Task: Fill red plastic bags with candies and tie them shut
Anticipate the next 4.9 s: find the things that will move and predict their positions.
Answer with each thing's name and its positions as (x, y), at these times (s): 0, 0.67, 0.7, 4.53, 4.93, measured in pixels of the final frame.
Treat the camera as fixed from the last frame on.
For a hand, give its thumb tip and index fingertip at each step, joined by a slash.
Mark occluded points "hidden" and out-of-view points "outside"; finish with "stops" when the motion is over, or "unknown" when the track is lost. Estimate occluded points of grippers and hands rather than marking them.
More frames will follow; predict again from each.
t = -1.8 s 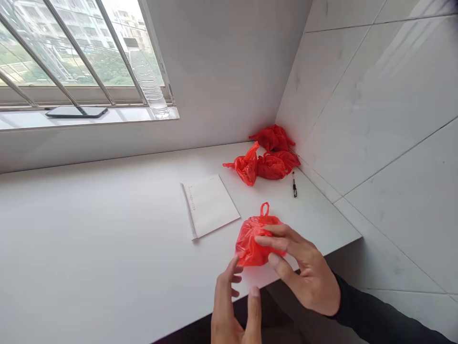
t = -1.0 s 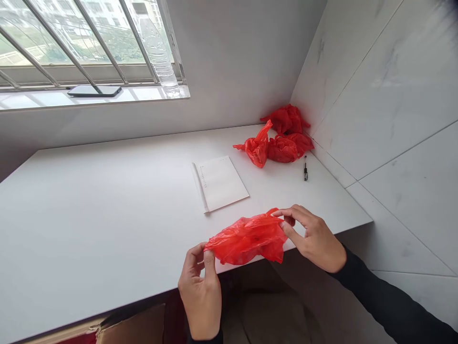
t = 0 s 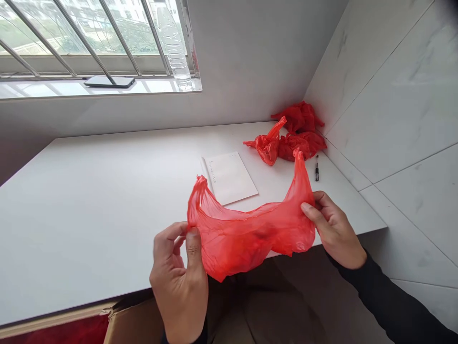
red plastic bag of candies: (250, 237) (243, 247) (242, 248) (282, 280) (264, 280)
left hand: (199, 232)/(194, 227) (202, 248)/(200, 263) (201, 249)/(198, 258) (318, 266)/(287, 230) (255, 203)/(252, 262)
right hand: (303, 205)/(299, 206) (275, 241)/(265, 245) (275, 244)/(267, 249) (287, 249)/(276, 254) (272, 209)/(260, 204)

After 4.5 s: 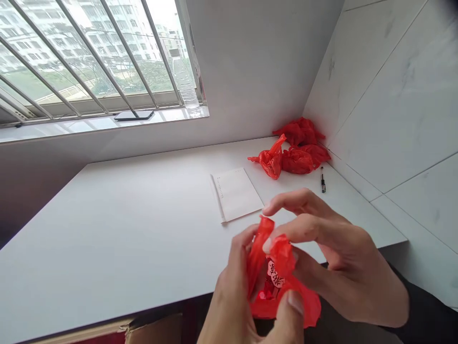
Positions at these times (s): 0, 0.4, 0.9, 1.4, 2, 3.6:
red plastic bag of candies: (283, 287) (267, 285) (256, 242) (273, 254) (247, 250) (209, 312)
left hand: (314, 275)/(288, 243) (257, 220)/(257, 271) (263, 227)/(255, 235) (237, 226)/(257, 210) (207, 256)/(212, 246) (158, 313)/(189, 309)
right hand: (285, 259)/(275, 262) (271, 225)/(261, 220) (269, 208)/(253, 198) (257, 216)/(247, 217) (288, 214)/(289, 222) unknown

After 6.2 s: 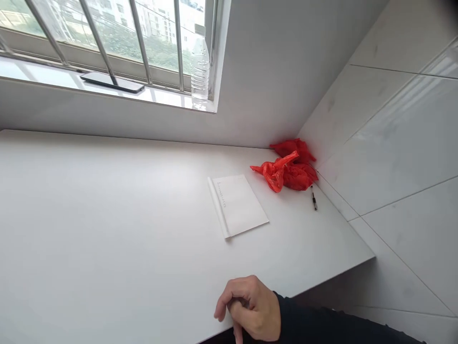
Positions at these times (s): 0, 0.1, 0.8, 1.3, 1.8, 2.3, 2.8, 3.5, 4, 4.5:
red plastic bag of candies: (273, 174) (273, 174) (296, 200) (326, 254) (319, 255) (319, 261) (318, 262) (340, 260) (381, 269) (355, 276)
right hand: (233, 303)/(219, 316) (248, 257)/(238, 260) (302, 207)/(297, 206) (328, 243)/(321, 236) (322, 255)/(315, 251) (318, 260)/(317, 259) (319, 256)/(315, 252) (353, 258)/(355, 258) (391, 263)/(396, 255) unknown

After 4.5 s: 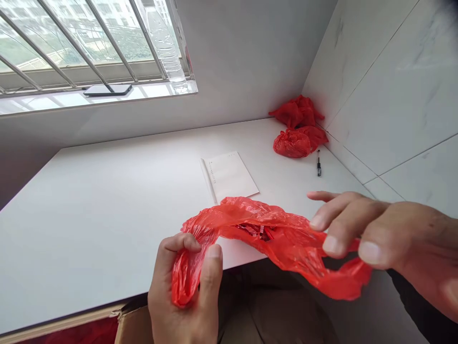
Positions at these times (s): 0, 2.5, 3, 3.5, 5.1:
left hand: (212, 246)/(198, 251) (208, 237)/(226, 245) (214, 237)/(227, 235) (212, 234)/(225, 232) unknown

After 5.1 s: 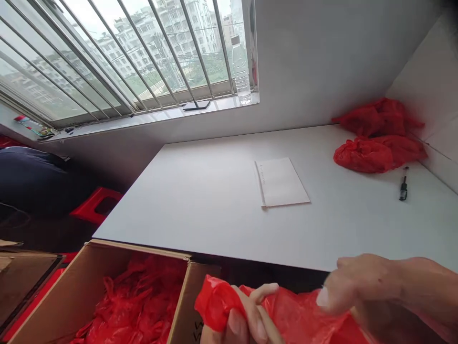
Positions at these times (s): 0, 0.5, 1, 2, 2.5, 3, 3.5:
red plastic bag of candies: hidden (281, 340) (265, 292) (272, 256) (282, 222) (280, 223) (278, 216)

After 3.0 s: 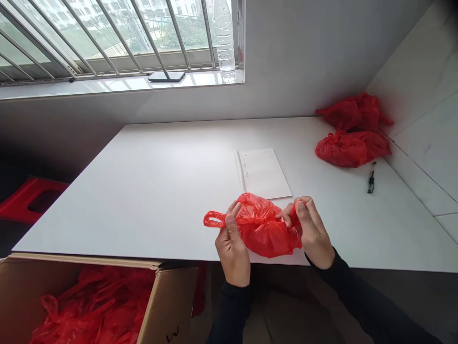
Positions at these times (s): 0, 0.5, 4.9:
red plastic bag of candies: (263, 226) (260, 216) hidden
red plastic bag of candies: (346, 149) (346, 149) (300, 217)
left hand: (230, 216)/(239, 204) (263, 219)/(256, 196) (291, 216)/(291, 214)
right hand: (301, 202)/(293, 213) (270, 219)/(261, 207) (397, 244)/(358, 231)

